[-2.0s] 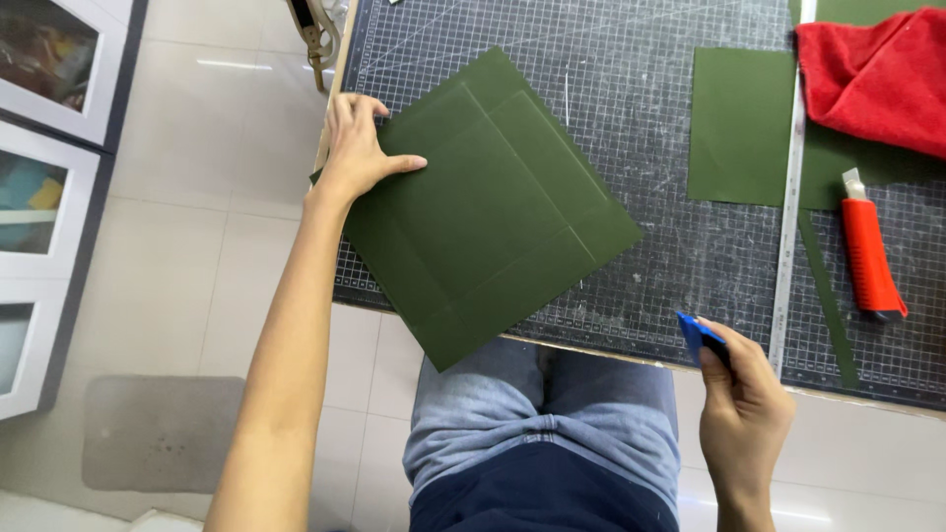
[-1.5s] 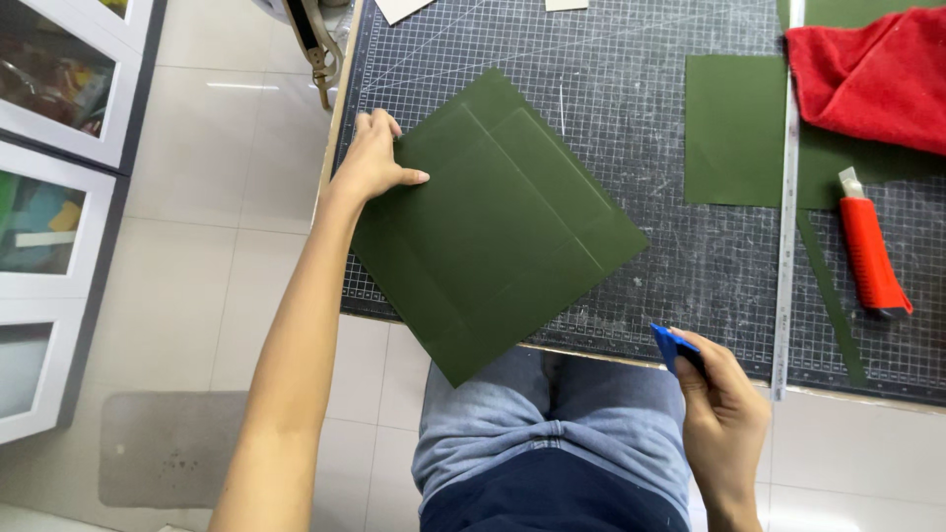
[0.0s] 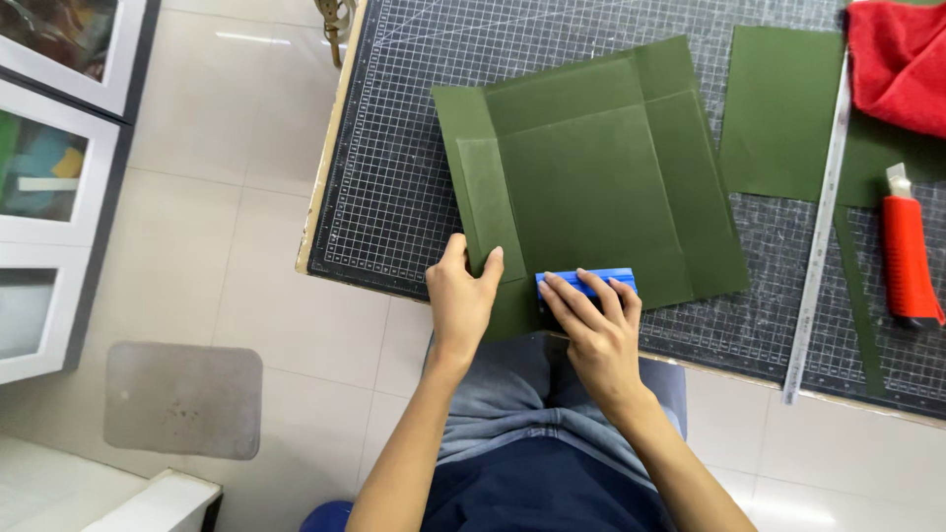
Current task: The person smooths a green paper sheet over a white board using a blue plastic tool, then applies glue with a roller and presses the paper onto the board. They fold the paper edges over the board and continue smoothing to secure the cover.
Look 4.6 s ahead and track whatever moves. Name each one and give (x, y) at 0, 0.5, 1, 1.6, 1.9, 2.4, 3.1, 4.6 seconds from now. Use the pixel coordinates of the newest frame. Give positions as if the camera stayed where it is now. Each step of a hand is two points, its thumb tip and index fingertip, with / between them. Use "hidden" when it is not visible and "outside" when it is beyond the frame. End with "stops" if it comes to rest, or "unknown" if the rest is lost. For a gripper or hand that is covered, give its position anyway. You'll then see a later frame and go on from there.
blue plastic squeegee: (585, 285) (572, 277) (570, 264) (559, 219) (559, 200) (544, 268) (464, 129) (647, 22)
left hand: (498, 246)/(483, 250) (500, 244)/(488, 248) (497, 244)/(487, 249) (499, 247)/(488, 246) (498, 241)/(484, 239) (509, 273)/(462, 217) (523, 286)/(452, 222) (539, 230)/(490, 166)
right hand: (574, 315)/(545, 281) (558, 304)/(529, 266) (558, 288)/(529, 251) (546, 231)/(515, 199) (559, 234)/(525, 201) (550, 271)/(546, 226) (475, 145)/(459, 105) (645, 49)/(653, 1)

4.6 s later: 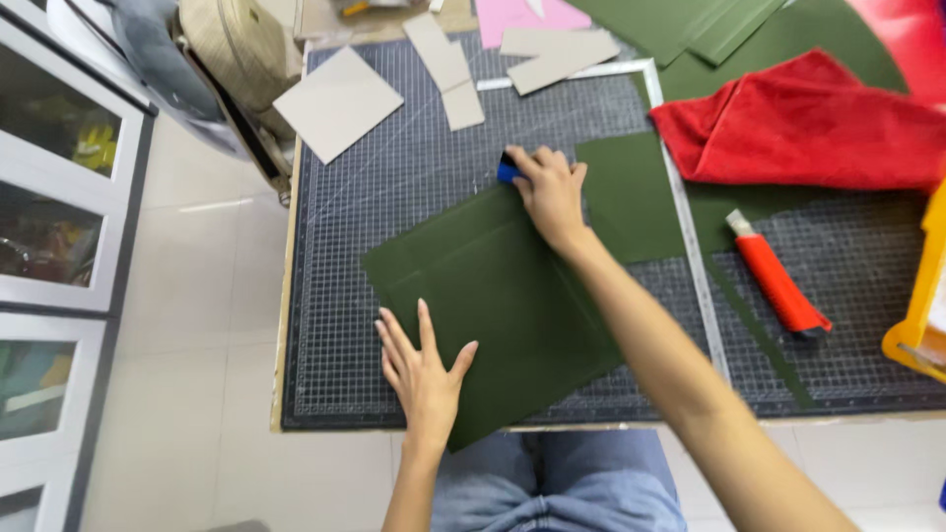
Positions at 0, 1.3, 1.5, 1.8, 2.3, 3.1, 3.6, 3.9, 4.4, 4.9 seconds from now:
green paper-covered board: (495, 310) (497, 307) (499, 302) (498, 304) (532, 73) outside stops
blue plastic squeegee: (510, 168) (606, 268) (595, 278) (616, 289) (707, 359) (701, 345) stops
large green paper sheet: (806, 52) (806, 52) (806, 52) (806, 52) (806, 52) (806, 52) (788, 17) outside outside outside
left hand: (473, 345)/(418, 303) (430, 341)/(382, 324) (419, 321)/(378, 314) (417, 318)/(397, 310) (480, 91)/(461, 52) (561, 211)/(557, 185) stops
right hand: (516, 187)/(507, 156) (606, 261)/(620, 227) (601, 282)/(609, 251) (623, 291)/(629, 259) (716, 367)/(738, 344) (811, 134)/(840, 112) (863, 51)/(881, 41) outside (922, 26)/outside outside

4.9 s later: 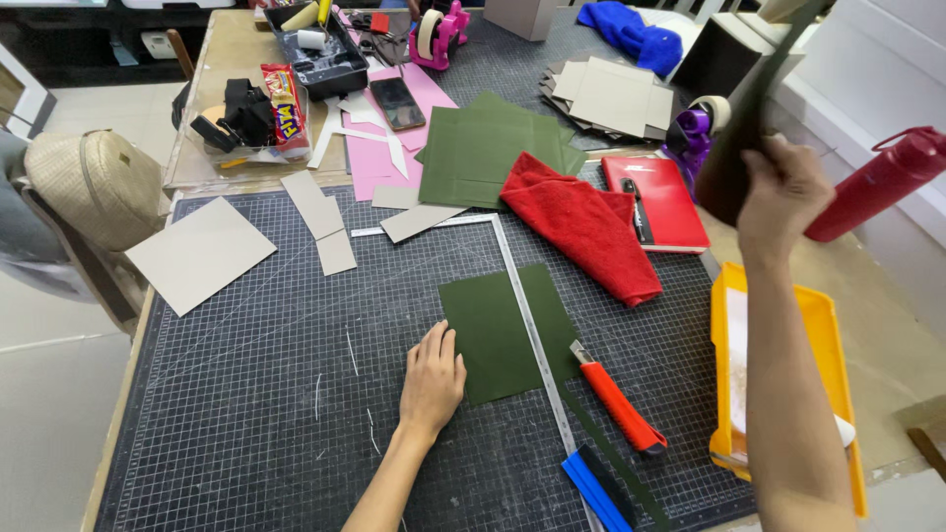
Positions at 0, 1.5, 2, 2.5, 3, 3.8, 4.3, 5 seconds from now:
large green paper sheet: (754, 118) (344, 477) (354, 465) stops
square white board: (201, 254) (201, 254) (207, 266) (313, 424) (344, 462) (336, 460) stops
white board strip: (310, 202) (310, 202) (310, 202) (310, 202) (310, 202) (315, 216) (345, 415) (241, 493)
white board strip: (334, 248) (334, 248) (334, 248) (334, 248) (334, 248) (335, 280) outside (433, 426)
left hand: (460, 358)/(450, 331) (198, 424)/(159, 408) (205, 295)/(150, 277) (267, 458)/(254, 421) (331, 433)/(298, 388) (328, 241)/(302, 226) (333, 464)/(346, 441) outside/(208, 502)
right hand: (742, 171)/(750, 157) outside/(368, 481) outside/(391, 484) (460, 461)/(457, 421) (402, 493)/(406, 443) (401, 500)/(407, 451) (391, 502)/(392, 460) (451, 431)/(451, 402)

